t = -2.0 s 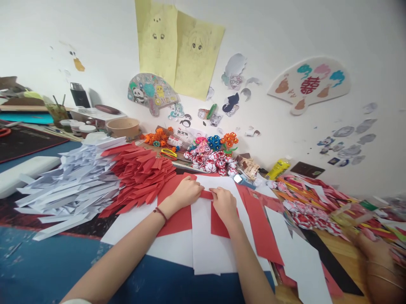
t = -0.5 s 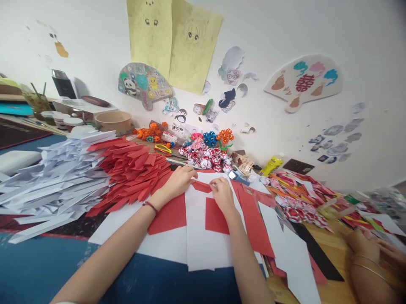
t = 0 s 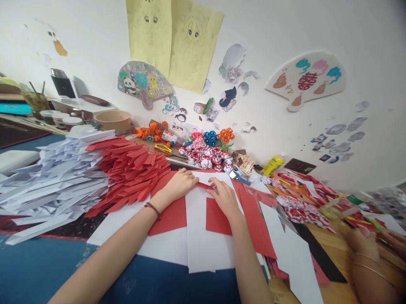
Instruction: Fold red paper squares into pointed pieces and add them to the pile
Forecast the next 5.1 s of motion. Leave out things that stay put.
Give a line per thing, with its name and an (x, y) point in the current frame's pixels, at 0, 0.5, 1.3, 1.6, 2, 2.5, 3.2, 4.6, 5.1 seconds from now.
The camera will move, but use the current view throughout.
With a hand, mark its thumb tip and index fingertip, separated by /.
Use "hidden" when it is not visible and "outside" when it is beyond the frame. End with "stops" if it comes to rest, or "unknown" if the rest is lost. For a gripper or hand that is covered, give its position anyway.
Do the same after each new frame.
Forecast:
left hand: (196, 184)/(194, 185) (198, 185)/(194, 187) (193, 183)/(192, 185) (193, 182)/(192, 185) (193, 182)/(192, 185) (193, 182)/(192, 184) (194, 186)/(202, 190) (190, 183)/(192, 187) (200, 181)/(198, 181)
right hand: (211, 190)/(208, 184) (210, 190)/(209, 192) (208, 188)/(210, 190) (208, 187)/(210, 191) (210, 186)/(211, 191) (210, 186)/(211, 190) (211, 187)/(213, 188) (212, 189)/(216, 181) (210, 186)/(209, 183)

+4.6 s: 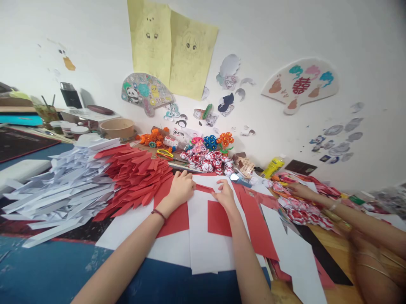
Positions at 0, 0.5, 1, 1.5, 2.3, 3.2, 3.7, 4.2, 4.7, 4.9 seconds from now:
left hand: (192, 186)/(193, 191) (201, 184)/(199, 184) (199, 184)/(199, 185) (202, 187)/(199, 188) (194, 191)/(191, 192) (196, 189)/(195, 190) (196, 192)/(196, 193) (195, 191)/(194, 193) (200, 188)/(195, 189) (197, 187)/(196, 189)
right hand: (213, 192)/(217, 184) (211, 189)/(210, 186) (210, 189)/(209, 188) (208, 189)/(206, 190) (213, 194)/(206, 196) (210, 190)/(206, 194) (210, 192)/(206, 195) (204, 196)/(205, 196) (208, 190)/(207, 192) (212, 189)/(208, 191)

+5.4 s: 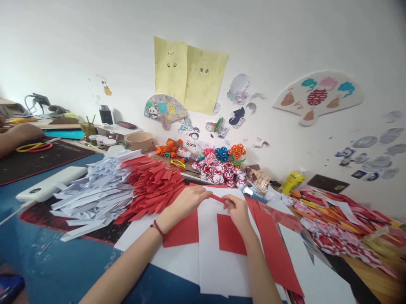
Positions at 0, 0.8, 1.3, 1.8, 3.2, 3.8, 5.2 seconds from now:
narrow folded red paper strip: (216, 198) (135, 160) (139, 162) hidden hidden hidden hidden
red paper square: (232, 235) (232, 235) (232, 235) (232, 235) (235, 236) (223, 195) (224, 198)
left hand: (206, 197)/(210, 195) (136, 157)/(132, 159) (137, 162)/(135, 164) (134, 164)/(131, 166) (230, 228)/(226, 216) (214, 186)/(214, 183) (225, 195)/(223, 192)
right hand: (227, 202)/(221, 200) (215, 203)/(210, 203) (213, 208)/(208, 210) (212, 210)/(207, 213) (243, 193)/(237, 191) (233, 195)/(229, 192) (231, 192)/(230, 197)

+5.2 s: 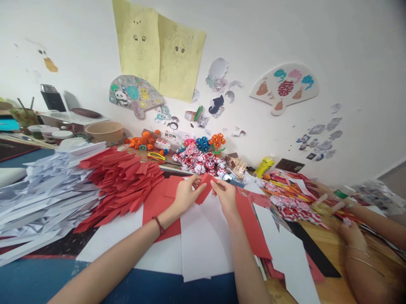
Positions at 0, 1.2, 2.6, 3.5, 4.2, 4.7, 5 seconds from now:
red paper square: (204, 187) (204, 187) (202, 196) (202, 200) (205, 200) stops
left hand: (205, 185)/(204, 182) (206, 185)/(204, 183) (204, 180)/(204, 183) (202, 180)/(199, 186) (203, 180)/(197, 190) stops
right hand: (211, 181)/(211, 186) (214, 181)/(214, 191) (210, 184)/(211, 191) (208, 187)/(211, 196) (210, 187)/(213, 195) stops

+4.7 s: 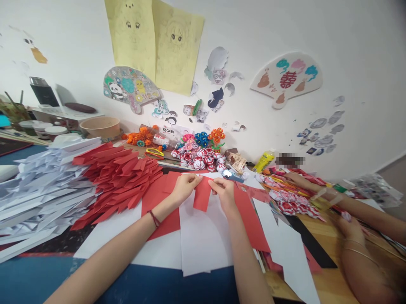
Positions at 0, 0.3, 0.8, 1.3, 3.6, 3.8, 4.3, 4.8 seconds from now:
red paper square: (202, 194) (203, 194) (206, 191) (206, 189) (235, 186) (227, 185) (206, 189) (205, 191)
left hand: (204, 176)/(196, 187) (204, 177)/(194, 188) (205, 177)/(198, 188) (206, 178)/(198, 189) (212, 194)/(207, 201) (209, 181)/(209, 190) (205, 181)/(204, 186) (204, 181)/(205, 184)
right hand: (210, 181)/(212, 189) (211, 181)/(212, 188) (213, 179)/(214, 186) (214, 178)/(216, 186) (238, 173)/(235, 174) (232, 173)/(230, 173) (211, 178)/(209, 180) (209, 179)/(209, 185)

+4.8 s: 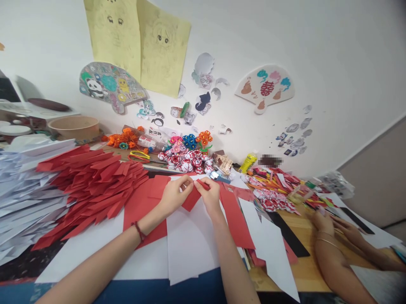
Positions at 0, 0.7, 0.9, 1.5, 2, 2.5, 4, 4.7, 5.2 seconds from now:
red paper square: (193, 194) (220, 185) (197, 189) (196, 178) (193, 178) (180, 180) (180, 182) (186, 175) (183, 180)
left hand: (192, 184)/(193, 187) (187, 188)/(189, 190) (189, 181)/(189, 183) (184, 174)/(183, 179) (183, 172)/(180, 176) (174, 168)/(173, 171) (178, 170)/(175, 173) (183, 170)/(182, 176) (180, 172)/(178, 175)
right hand: (197, 181)/(197, 187) (230, 177)/(225, 184) (207, 178)/(207, 185) (208, 170)/(205, 172) (206, 170)/(205, 171) (190, 175)/(188, 176) (175, 189)/(179, 170) (183, 181)/(191, 165) (180, 184)/(191, 164)

